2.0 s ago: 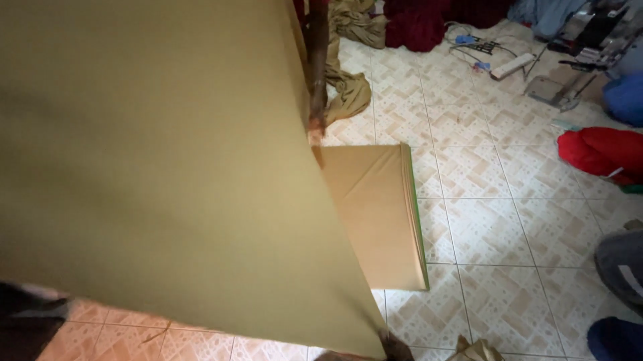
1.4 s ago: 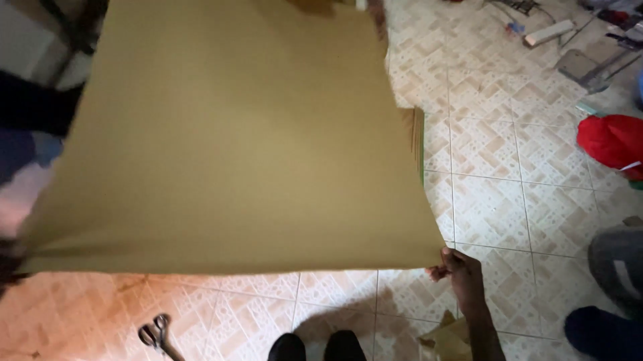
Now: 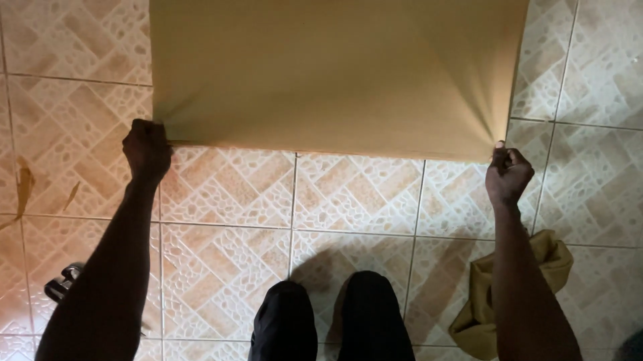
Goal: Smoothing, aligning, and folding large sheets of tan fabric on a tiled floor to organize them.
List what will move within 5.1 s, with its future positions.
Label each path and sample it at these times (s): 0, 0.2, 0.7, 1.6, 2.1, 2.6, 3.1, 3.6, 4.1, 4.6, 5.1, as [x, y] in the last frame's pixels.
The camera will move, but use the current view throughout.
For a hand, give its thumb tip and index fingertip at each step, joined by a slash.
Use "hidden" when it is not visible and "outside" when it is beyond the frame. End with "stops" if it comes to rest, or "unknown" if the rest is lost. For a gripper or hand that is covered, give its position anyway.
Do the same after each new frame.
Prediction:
tan fabric sheet: [337, 50] [336, 56] [336, 88] [335, 87] [334, 87] [333, 87] [333, 86] [340, 88] [343, 86] [344, 43] [336, 16]
left hand: [161, 131]/[154, 131] [155, 128]/[156, 137] [154, 132]/[159, 142] [156, 128]/[160, 140] [154, 131]/[159, 138] [156, 130]/[160, 139] [153, 135]/[158, 140] [155, 136]/[157, 138] [153, 136]/[159, 143] [167, 125]/[166, 125] [359, 60]/[342, 26]
right hand: [503, 140]/[497, 162] [505, 149]/[501, 164] [511, 157]/[507, 163] [513, 156]/[512, 161] [512, 154]/[512, 158] [511, 160]/[514, 157] [511, 154]/[509, 157] [509, 150]/[508, 157] [510, 149]/[509, 155] [520, 148]/[521, 155] [455, 49]/[481, 23]

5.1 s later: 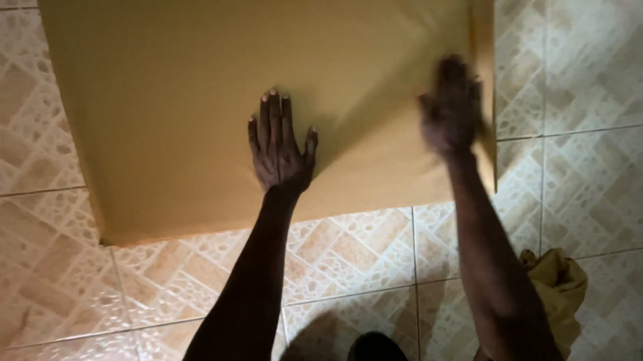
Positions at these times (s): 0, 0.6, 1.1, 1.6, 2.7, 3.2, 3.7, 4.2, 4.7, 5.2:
tan fabric sheet: [276, 85] [275, 14] outside outside outside outside outside outside stops
left hand: [312, 130]/[284, 97] [315, 123]/[289, 90] [317, 114]/[288, 84] [321, 129]/[291, 89] [319, 127]/[290, 91] [318, 122]/[289, 86] [315, 137]/[287, 95] stops
right hand: [416, 95]/[439, 63] outside outside [447, 75]/[467, 44] [460, 94]/[467, 66] [457, 98]/[465, 72] [425, 117]/[444, 78] [363, 133]/[365, 102] [361, 130]/[365, 98] [361, 130]/[365, 97]

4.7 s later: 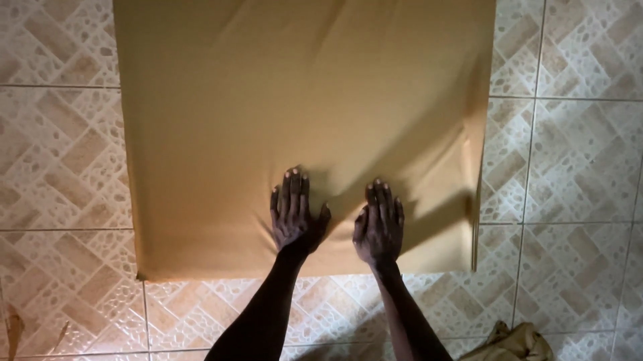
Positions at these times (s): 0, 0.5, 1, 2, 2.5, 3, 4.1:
tan fabric sheet: [306, 110] [306, 108] [312, 108] [329, 93] [329, 96] [320, 103] [349, 184]
left hand: [326, 205]/[306, 176] [326, 205]/[306, 176] [325, 206]/[306, 176] [331, 199]/[311, 174] [330, 199]/[310, 174] [328, 207]/[309, 177] [296, 285]/[289, 269]
right hand: [364, 211]/[369, 186] [363, 211]/[369, 185] [365, 212]/[371, 186] [373, 210]/[377, 185] [372, 211]/[376, 186] [368, 214]/[372, 188] [322, 311]/[324, 309]

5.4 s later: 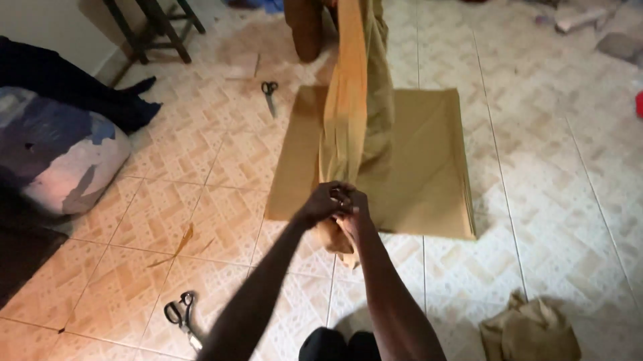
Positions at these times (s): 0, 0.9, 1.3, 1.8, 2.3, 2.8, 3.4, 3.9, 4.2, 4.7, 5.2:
tan fabric sheet: [352, 115] [350, 125] [351, 112] [337, 118] [338, 121] [341, 128] [338, 108] [358, 120] [357, 134] [358, 119] [352, 108]
left hand: [350, 213]/[352, 197] [372, 223]/[358, 225] [373, 242]/[367, 235] [344, 206]/[339, 200] [329, 198]/[323, 190] [351, 247]/[343, 247] [346, 250]/[346, 250] [272, 223]/[279, 223] [278, 222]/[272, 253] [325, 245]/[325, 258] [328, 232]/[332, 242]
right hand: [340, 202]/[335, 192] [369, 272]/[363, 267] [365, 272]/[368, 259] [373, 258]/[374, 246] [367, 257]/[365, 249] [350, 259]/[351, 265] [343, 256]/[352, 266] [450, 236]/[453, 233] [462, 262]/[458, 252] [385, 268]/[391, 271] [342, 264]/[341, 267]

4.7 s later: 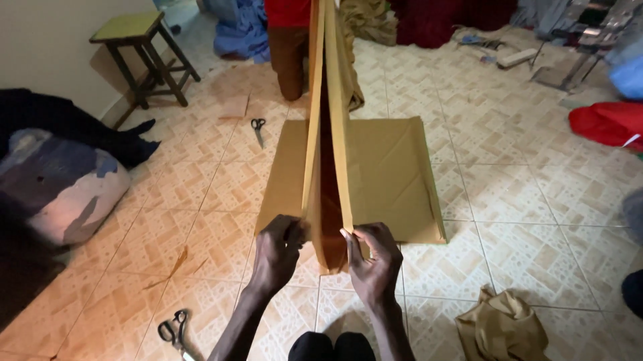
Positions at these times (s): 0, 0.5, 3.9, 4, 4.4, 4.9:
tan fabric sheet: [332, 140] [325, 132] [281, 92] [320, 103] [311, 145] [343, 179]
right hand: [344, 233]/[348, 234] [312, 233]/[311, 232] [441, 211]/[437, 210] [454, 203]/[450, 204] [453, 213]/[453, 217] [447, 229]/[446, 240]

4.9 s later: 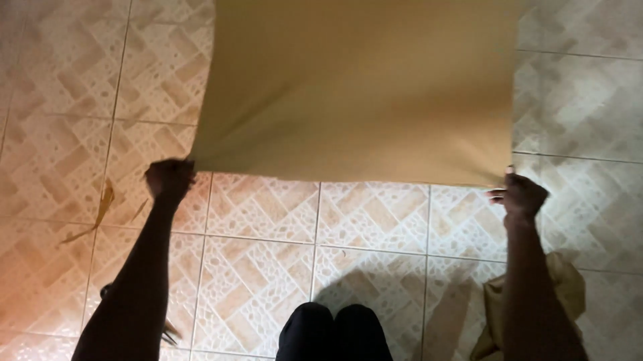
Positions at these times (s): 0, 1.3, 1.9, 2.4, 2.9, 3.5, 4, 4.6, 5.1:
tan fabric sheet: [362, 75] [352, 130] [363, 115] [356, 111] [356, 114] [363, 119] [360, 113] [387, 53] [425, 35]
left hand: [193, 159]/[194, 176] [212, 156]/[214, 168] [215, 163]/[218, 167] [211, 158]/[214, 169] [213, 156]/[215, 167] [211, 160]/[213, 166] [216, 154]/[214, 169] [429, 105]/[434, 90] [489, 77]/[493, 61]
right hand: [506, 167]/[498, 181] [516, 183]/[513, 194] [514, 181]/[510, 188] [513, 179]/[509, 185] [509, 177]/[506, 186] [513, 178]/[511, 186] [516, 183]/[512, 190] [538, 186]/[537, 188] [547, 180]/[546, 188]

